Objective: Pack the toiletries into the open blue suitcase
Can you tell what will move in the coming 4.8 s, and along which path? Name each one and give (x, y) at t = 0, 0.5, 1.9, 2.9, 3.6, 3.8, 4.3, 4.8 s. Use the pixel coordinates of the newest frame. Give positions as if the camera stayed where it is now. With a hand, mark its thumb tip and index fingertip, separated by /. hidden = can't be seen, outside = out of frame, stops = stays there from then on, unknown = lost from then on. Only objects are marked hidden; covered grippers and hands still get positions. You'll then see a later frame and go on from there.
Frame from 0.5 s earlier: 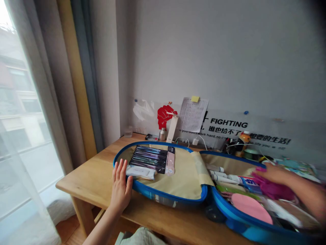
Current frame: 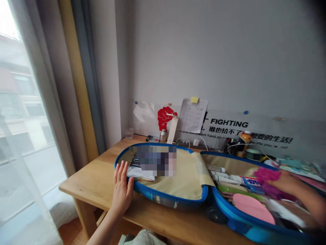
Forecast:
magenta bath pouf: hidden (251, 145) (125, 156) (129, 156) stops
toothpaste tube with blue and red print: (250, 182) (250, 182) (250, 182) (250, 182) (239, 179) (239, 179) (244, 157) (152, 163)

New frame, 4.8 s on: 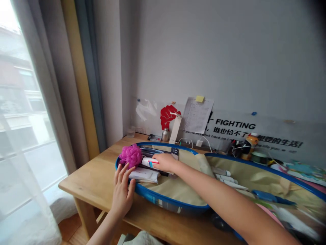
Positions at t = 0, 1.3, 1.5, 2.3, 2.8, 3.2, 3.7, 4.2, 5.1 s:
toothpaste tube with blue and red print: (154, 164) (154, 172) stops
blue toothbrush case: (271, 198) (271, 198) (271, 198) (261, 196) (260, 182) (206, 155) (154, 158) (151, 163) (154, 163)
right hand: (152, 167)/(152, 161) (204, 146)/(199, 146) (230, 157)/(223, 158) (253, 194)/(254, 192) (255, 183)/(254, 181) (204, 159)/(199, 151) (151, 160)/(152, 155) (148, 162)/(150, 158) (239, 181)/(239, 181)

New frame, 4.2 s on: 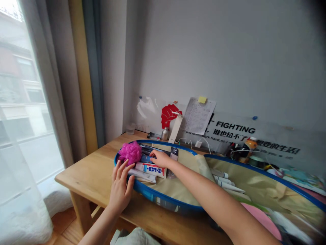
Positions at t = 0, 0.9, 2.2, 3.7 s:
pink oval sponge: (262, 220) (262, 220) (180, 180) (168, 182)
right hand: (148, 159)/(149, 156) (237, 183)/(237, 183) (183, 173)/(176, 165) (230, 183)/(227, 182)

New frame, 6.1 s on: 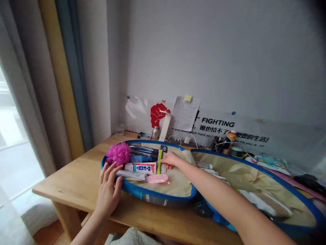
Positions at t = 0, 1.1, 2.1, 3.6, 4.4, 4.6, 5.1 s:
slim green packet: hidden (216, 185) (164, 160) (162, 163) stops
slim pink and green packet: (227, 197) (227, 197) hidden (219, 191) (167, 159) (165, 161) (165, 164)
right hand: (157, 159)/(159, 160) (230, 196)/(224, 192) (161, 157)/(164, 158) (223, 188)/(220, 189) (164, 151)/(165, 153) (162, 156)/(163, 158) (162, 160)/(164, 161)

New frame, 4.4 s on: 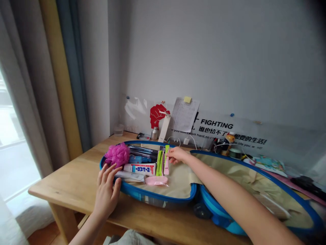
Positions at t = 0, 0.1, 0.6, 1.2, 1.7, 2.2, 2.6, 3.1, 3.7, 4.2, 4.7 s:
small white tube: (205, 167) (205, 167) (205, 167) (205, 167) (203, 166) (203, 160) (158, 160) (130, 170) stops
right hand: (163, 152)/(164, 154) (161, 157)/(163, 159) (161, 161)/(164, 162) (204, 160)/(206, 160) (202, 168)/(202, 164) (202, 162)/(203, 160) (161, 163)/(161, 160) (133, 173)/(135, 168) (164, 151)/(163, 152) (200, 166)/(200, 165) (201, 171)/(202, 170)

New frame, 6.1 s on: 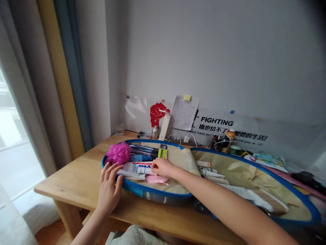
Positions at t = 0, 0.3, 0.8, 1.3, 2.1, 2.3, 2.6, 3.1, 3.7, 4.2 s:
small white tube: (212, 174) (211, 174) (209, 173) (204, 157) (141, 153) stops
pale pink tube: (218, 180) (218, 180) (218, 180) (218, 180) (218, 180) (218, 180) (215, 180) (212, 179) (197, 143) (145, 149)
right hand: (149, 170)/(152, 169) (173, 150)/(172, 151) (207, 175)/(209, 173) (203, 158)/(200, 157) (144, 154)/(145, 150) (143, 155)/(145, 152) (161, 143)/(162, 143) (215, 180)/(214, 180) (197, 148)/(195, 148) (146, 154)/(148, 149)

